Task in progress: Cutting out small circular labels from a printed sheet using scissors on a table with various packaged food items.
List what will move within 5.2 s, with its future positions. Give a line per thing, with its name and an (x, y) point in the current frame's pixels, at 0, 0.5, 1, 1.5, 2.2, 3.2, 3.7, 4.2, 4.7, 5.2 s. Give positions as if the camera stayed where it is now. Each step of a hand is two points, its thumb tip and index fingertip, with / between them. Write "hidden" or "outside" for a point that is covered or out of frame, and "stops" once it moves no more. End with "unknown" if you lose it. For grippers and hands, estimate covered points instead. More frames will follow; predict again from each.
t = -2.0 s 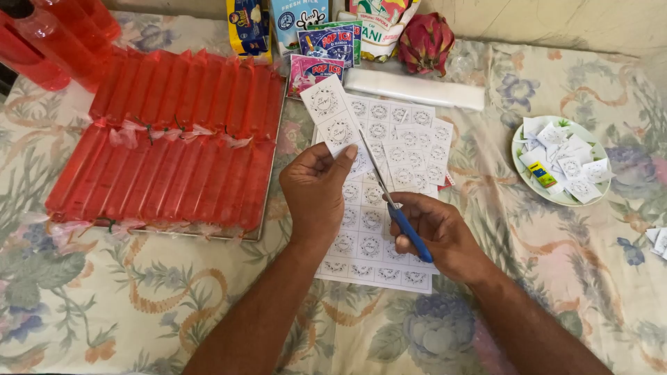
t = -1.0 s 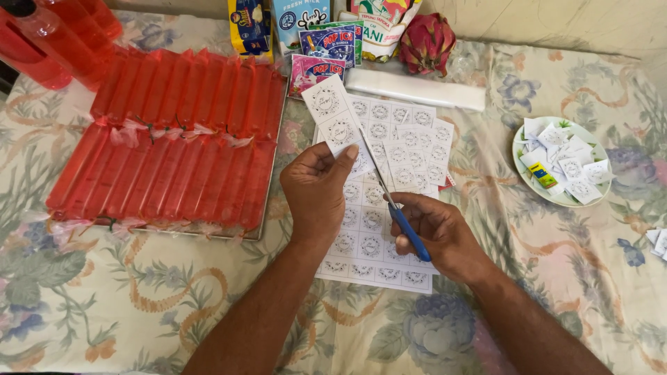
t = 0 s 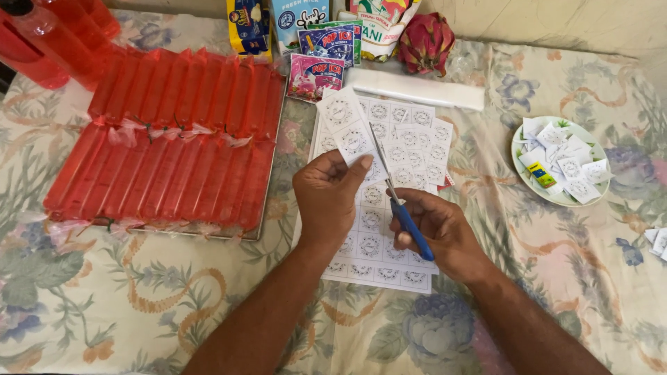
left hand: (368, 158)/(361, 156) (369, 159)/(363, 155) (369, 159)/(363, 155) (368, 159)/(363, 156) (357, 150)/(350, 151) stops

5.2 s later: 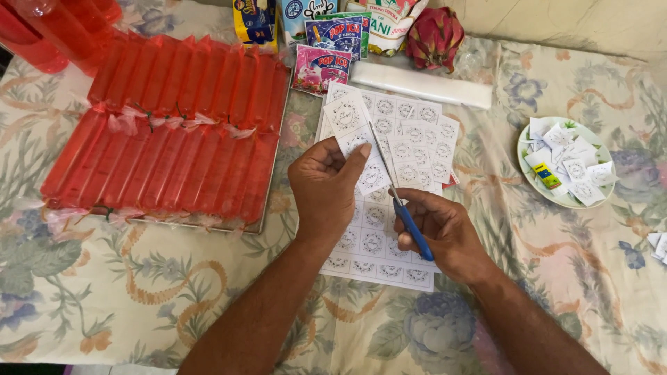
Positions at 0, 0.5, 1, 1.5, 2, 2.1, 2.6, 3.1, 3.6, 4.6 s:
strip of printed paper labels: (356, 144) (356, 143) (357, 144) (368, 149) (368, 149) (368, 148) (367, 149) (363, 153) (368, 160) (367, 160)
left hand: (365, 148)/(359, 148) (363, 149)/(358, 148) (364, 149)/(358, 147) (375, 154)/(369, 151) (376, 154)/(369, 151) (375, 155)/(369, 153) (376, 154)/(370, 151) (371, 142)/(365, 142) (371, 150)/(363, 152) (370, 149)/(364, 149)

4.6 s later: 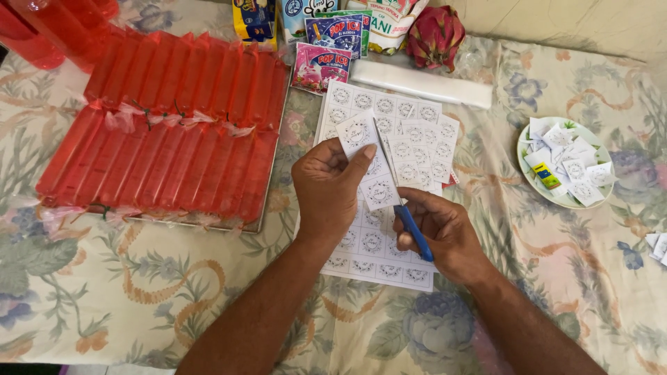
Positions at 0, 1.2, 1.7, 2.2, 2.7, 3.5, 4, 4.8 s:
blue-handled scissors: (400, 202) (403, 200) (402, 200) (408, 198) (407, 196) (408, 195) stops
strip of printed paper labels: (368, 159) (372, 166) (372, 165) (380, 172) (380, 171) (383, 174) (386, 176) (388, 181)
left hand: (370, 149)/(364, 148) (377, 152)/(370, 150) (379, 152)/(370, 150) (387, 159)/(379, 157) (386, 159)/(380, 158) (390, 162)/(384, 160) (394, 164)/(387, 162) (398, 167)/(391, 165)

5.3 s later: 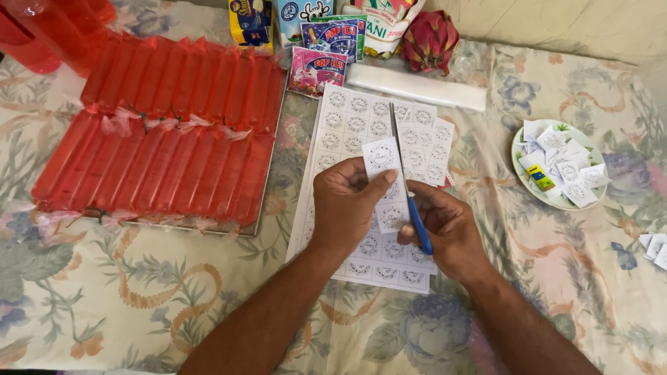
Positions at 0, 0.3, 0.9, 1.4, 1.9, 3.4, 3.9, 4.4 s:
blue-handled scissors: (410, 194) (425, 178) (435, 173) (477, 156) (490, 152) (403, 196) (399, 203) (399, 203)
strip of printed paper labels: (387, 185) (386, 182) (399, 175) (412, 198) (428, 181) (335, 138) (347, 141) (360, 150)
left hand: (396, 173)/(390, 170) (393, 170)/(387, 168) (416, 185)/(407, 175) (411, 206)/(417, 205) (424, 212)/(412, 178) (343, 145)/(340, 136) (359, 150)/(345, 140) (377, 159)/(360, 146)
right hand: (399, 230)/(402, 184) (411, 215)/(420, 170) (409, 213)/(426, 167) (447, 197)/(469, 150) (455, 179)/(482, 149) (408, 228)/(395, 196) (403, 237)/(393, 199) (402, 237)/(391, 198)

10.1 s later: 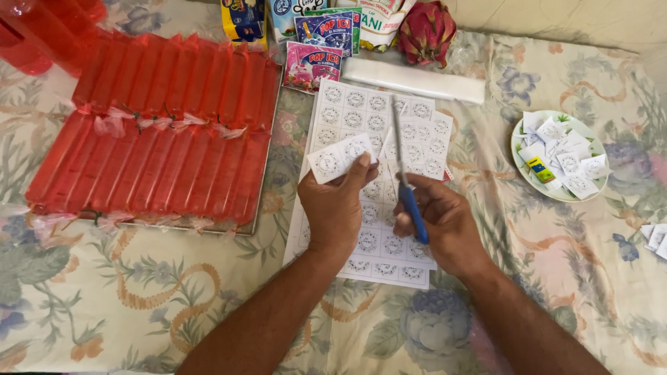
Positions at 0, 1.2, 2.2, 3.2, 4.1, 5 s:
blue-handled scissors: (403, 182) (440, 167) (395, 193) (391, 198) stops
strip of printed paper labels: (341, 157) (398, 179) (338, 125) (366, 141) stops
left hand: (370, 159)/(353, 148) (416, 195)/(414, 187) (333, 136)/(321, 128) (360, 148)/(348, 142) stops
right hand: (399, 219)/(398, 177) (418, 204)/(435, 160) (398, 227)/(391, 193) (395, 233)/(386, 194) stops

